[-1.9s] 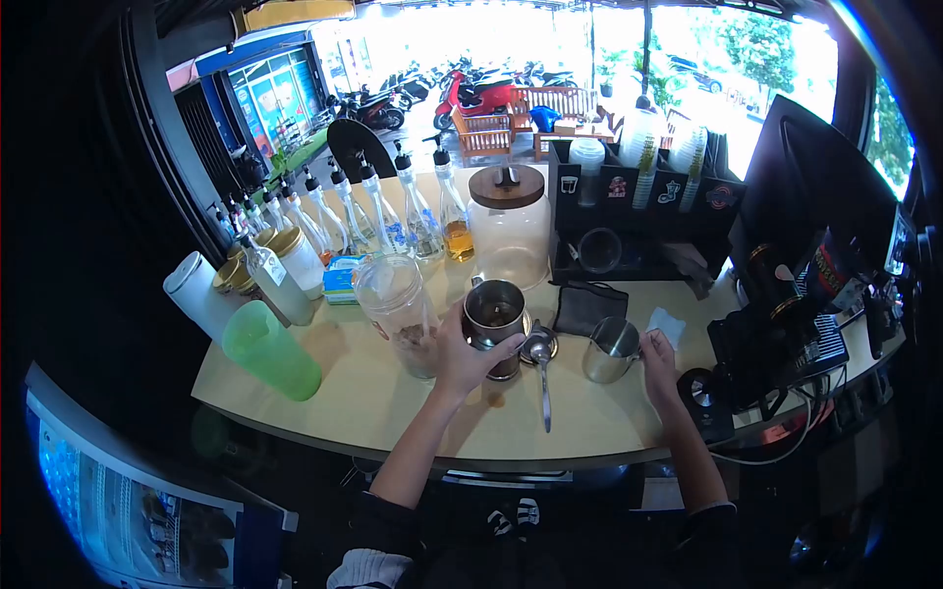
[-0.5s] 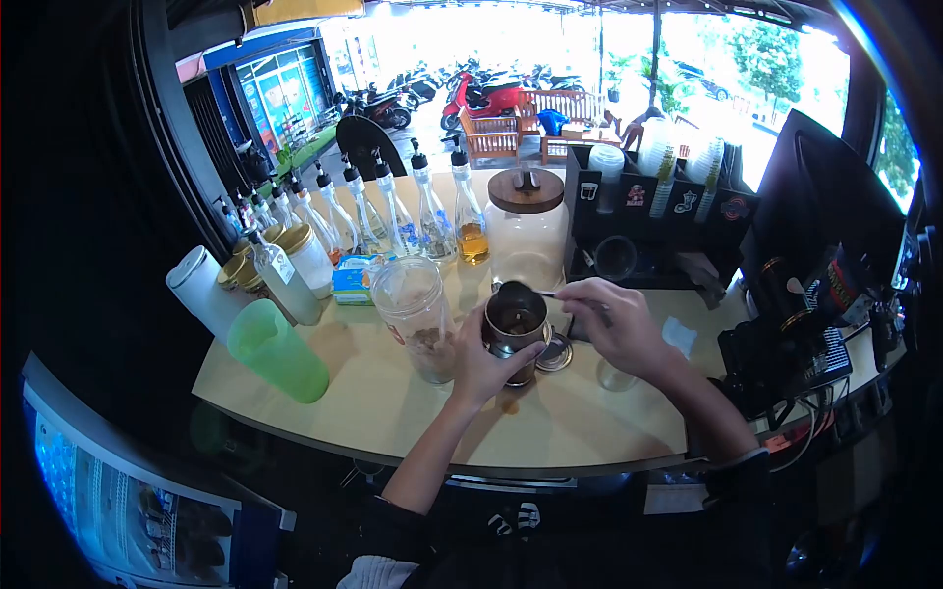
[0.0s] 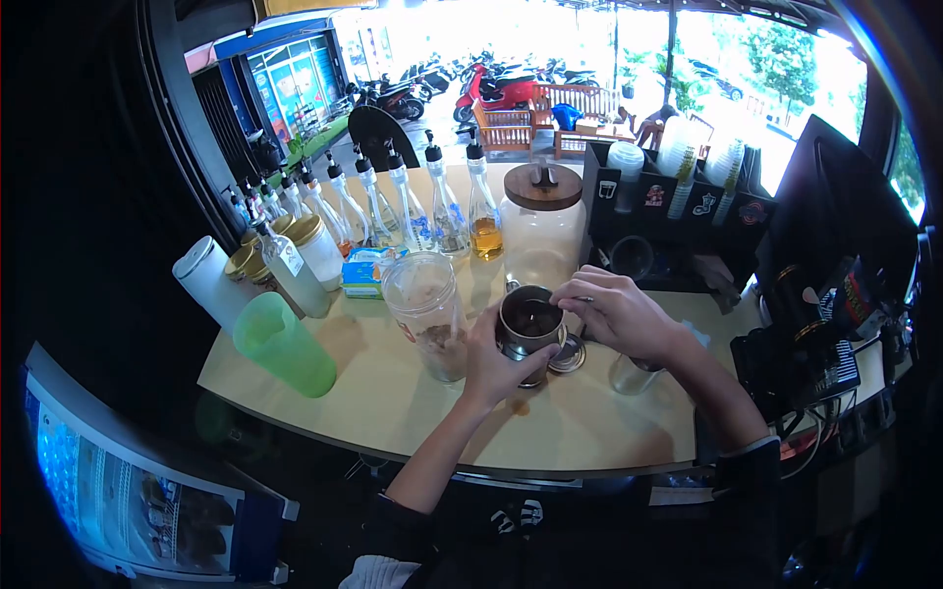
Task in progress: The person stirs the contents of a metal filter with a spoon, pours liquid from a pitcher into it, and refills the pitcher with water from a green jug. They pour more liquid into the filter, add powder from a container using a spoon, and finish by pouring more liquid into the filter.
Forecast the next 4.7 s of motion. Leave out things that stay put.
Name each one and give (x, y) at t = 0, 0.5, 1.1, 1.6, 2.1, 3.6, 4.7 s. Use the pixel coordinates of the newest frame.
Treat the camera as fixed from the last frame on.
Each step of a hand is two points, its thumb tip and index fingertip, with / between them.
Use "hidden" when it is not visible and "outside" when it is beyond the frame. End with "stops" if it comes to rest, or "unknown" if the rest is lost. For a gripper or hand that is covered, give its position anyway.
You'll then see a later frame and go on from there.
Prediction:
metal spoon: (566, 302) (560, 312) (565, 315) (562, 314) (562, 315) (573, 334) (563, 321)
right hand: (566, 308)/(561, 298) (557, 314)/(555, 306) (553, 324)/(555, 313) (549, 324)/(552, 314) (550, 325)/(554, 317) (560, 338)/(560, 327) (555, 328)/(558, 314)

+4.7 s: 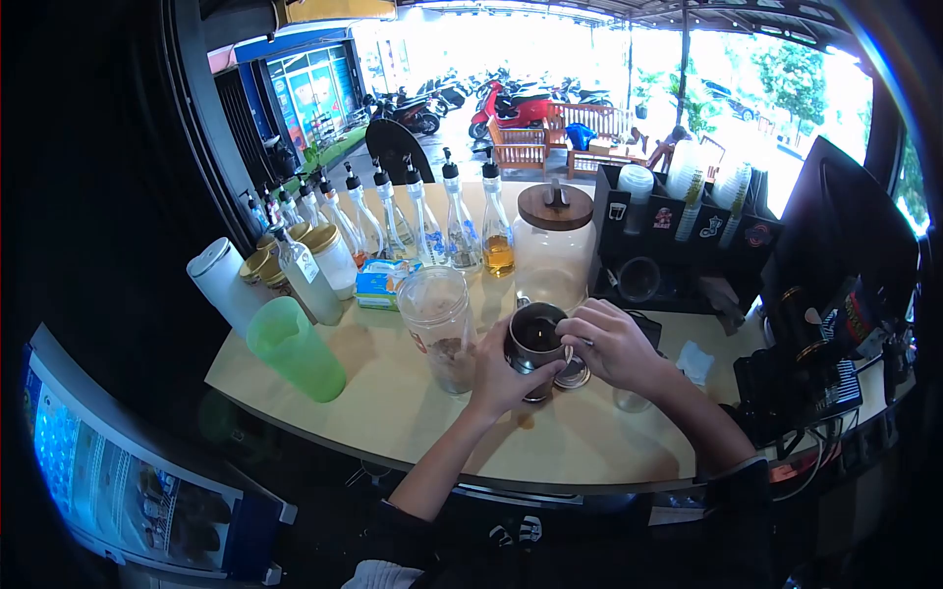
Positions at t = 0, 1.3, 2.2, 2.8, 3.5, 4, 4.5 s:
metal spoon: (570, 336) (575, 340) (569, 325) (575, 321) (567, 317) stops
left hand: (562, 361)/(525, 314) (555, 363)/(508, 286) (556, 363)/(509, 289) (552, 381)/(520, 295) (545, 359)/(502, 287) (559, 369)/(498, 292) (543, 357)/(511, 306)
right hand: (563, 344)/(566, 330) (569, 340)/(573, 328) (560, 332)/(563, 321) (567, 326)/(567, 320) (557, 322)/(557, 315) stops

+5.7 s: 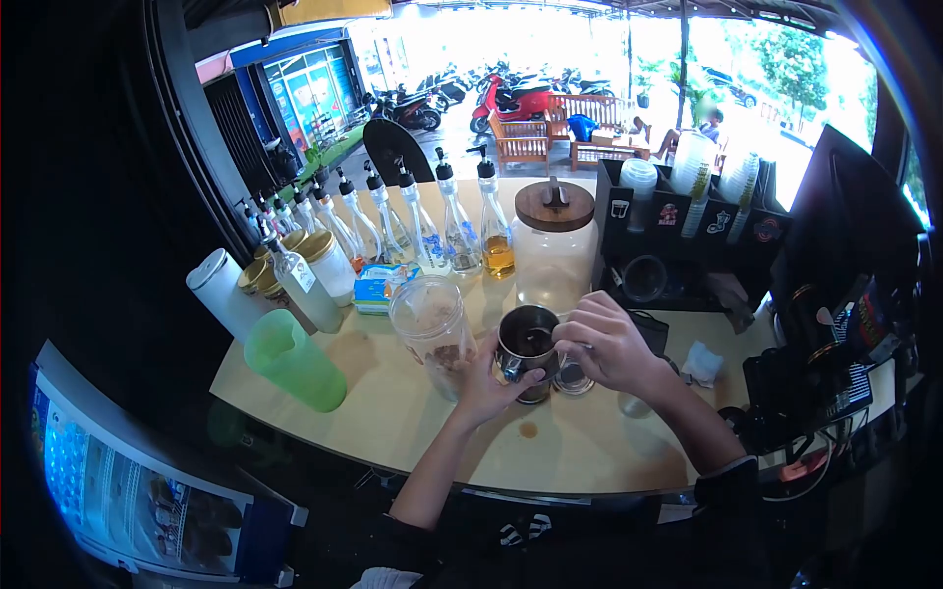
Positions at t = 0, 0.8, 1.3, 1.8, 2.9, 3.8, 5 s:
metal spoon: (564, 343) (595, 400) (577, 416) stops
small steel pitcher: (638, 399) (638, 399) (638, 399) (649, 389) (569, 307) (546, 294) (446, 401)
left hand: (542, 369)/(519, 327) (538, 366)/(513, 322) (539, 368)/(515, 325) (539, 367)/(514, 323) (543, 371)/(514, 319) (543, 371)/(515, 320) (443, 432)/(406, 390)
right hand: (554, 345)/(560, 336) (613, 418)/(603, 409) (589, 441)/(575, 428) (679, 379)/(677, 378) (576, 293)/(598, 273) (551, 302)/(559, 280) (519, 304)/(529, 312)

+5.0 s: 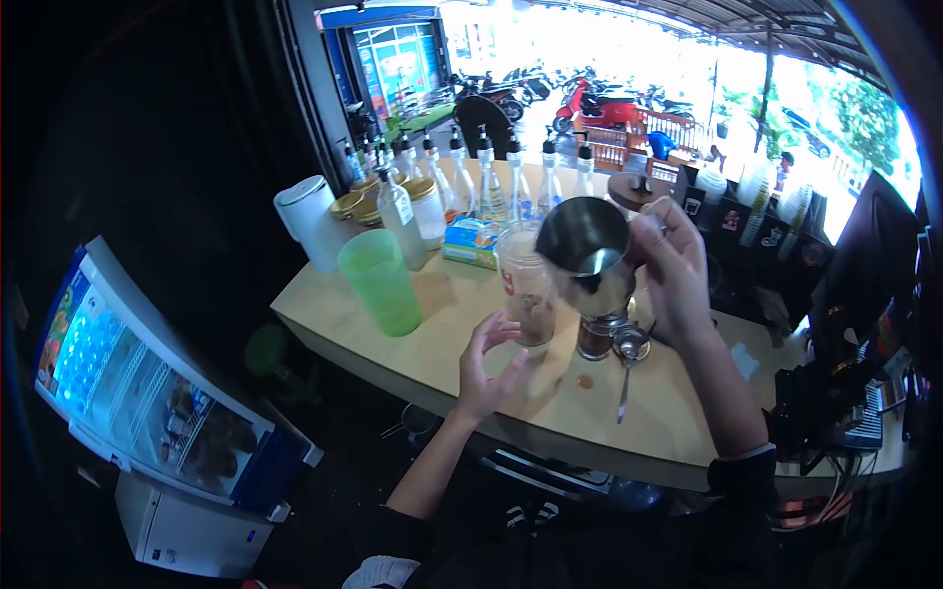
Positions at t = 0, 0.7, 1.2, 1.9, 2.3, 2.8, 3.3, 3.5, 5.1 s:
small steel pitcher: (589, 258) (460, 343) (447, 335) (456, 331) stops
green plastic jug: (380, 281) (380, 281) (380, 281) (382, 279) (389, 277) (398, 276) (391, 273) hidden (389, 264)
left hand: (525, 351)/(502, 305) (396, 359)/(372, 347) (401, 305)/(355, 295) (398, 291)/(363, 256) (403, 298)/(365, 248) (406, 303)/(368, 250) (396, 301)/(360, 248) unknown
right hand: (638, 214)/(640, 225) (475, 321)/(482, 332) (466, 324)/(476, 338) (483, 320)/(483, 328) stops

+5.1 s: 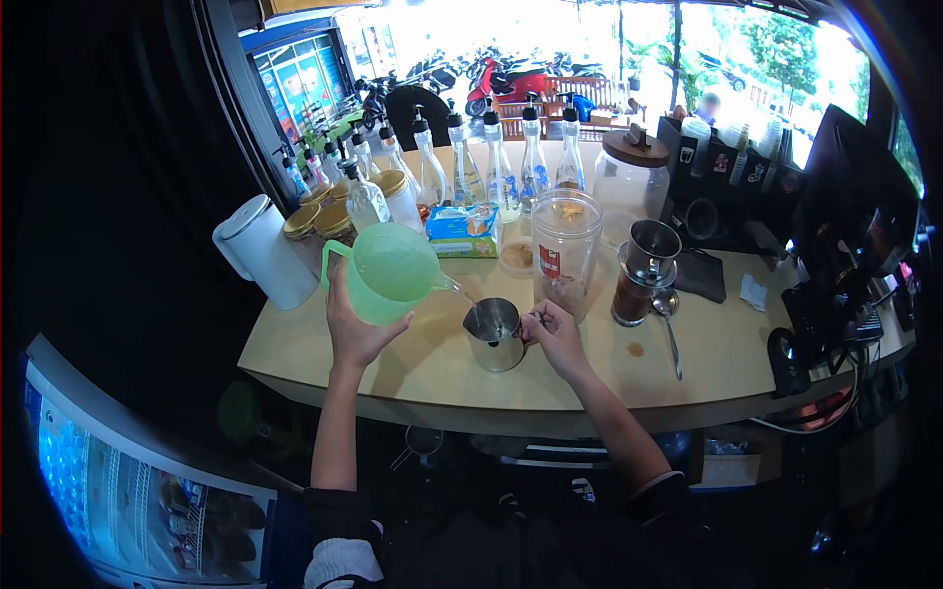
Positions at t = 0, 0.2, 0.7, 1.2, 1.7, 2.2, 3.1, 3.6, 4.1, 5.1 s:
small steel pitcher: (495, 334) (496, 334) (495, 334) (494, 335) (496, 334) (496, 333) (641, 340) (749, 263) (721, 216) (705, 210)
green plastic jug: (389, 275) (390, 275) (393, 275) (402, 276) (409, 289) (392, 298) stops
right hand: (523, 311)/(527, 319) (523, 311)/(526, 319) (523, 312)/(526, 318) (523, 312)/(526, 318) (523, 313)/(529, 320) (527, 312)/(531, 321) (676, 320)/(682, 322) (770, 247)/(779, 253) (729, 194)/(739, 199) (708, 190)/(720, 188)

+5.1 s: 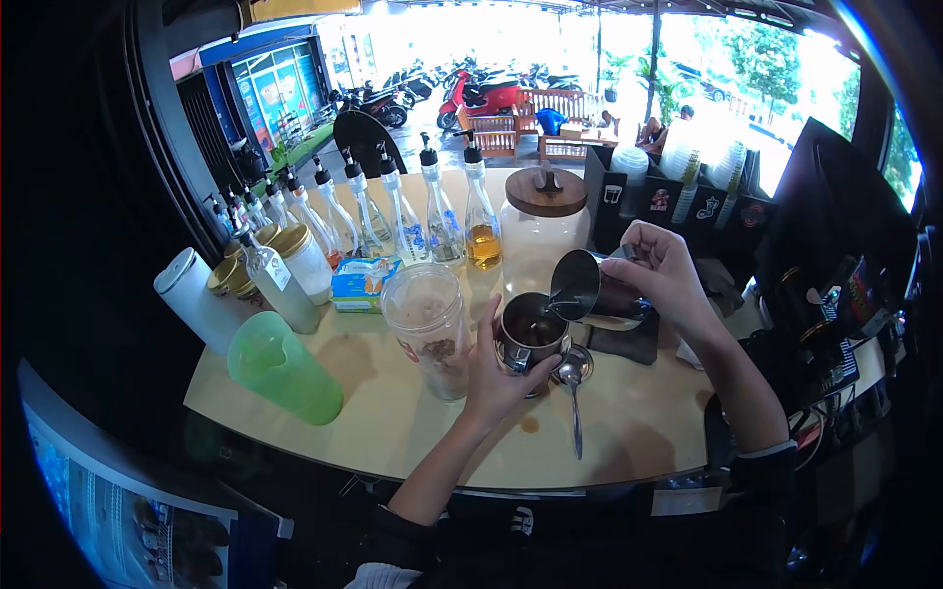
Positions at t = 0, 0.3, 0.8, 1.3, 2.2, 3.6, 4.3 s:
small steel pitcher: (597, 289) (594, 287) (589, 277) (579, 279) (594, 283) (607, 294) (643, 373)
right hand: (603, 261)/(622, 257) (600, 258)/(619, 255) (591, 249)/(609, 244) (579, 252)/(602, 247) (595, 255)/(615, 251) (621, 264)/(638, 267) (673, 362)/(678, 371)

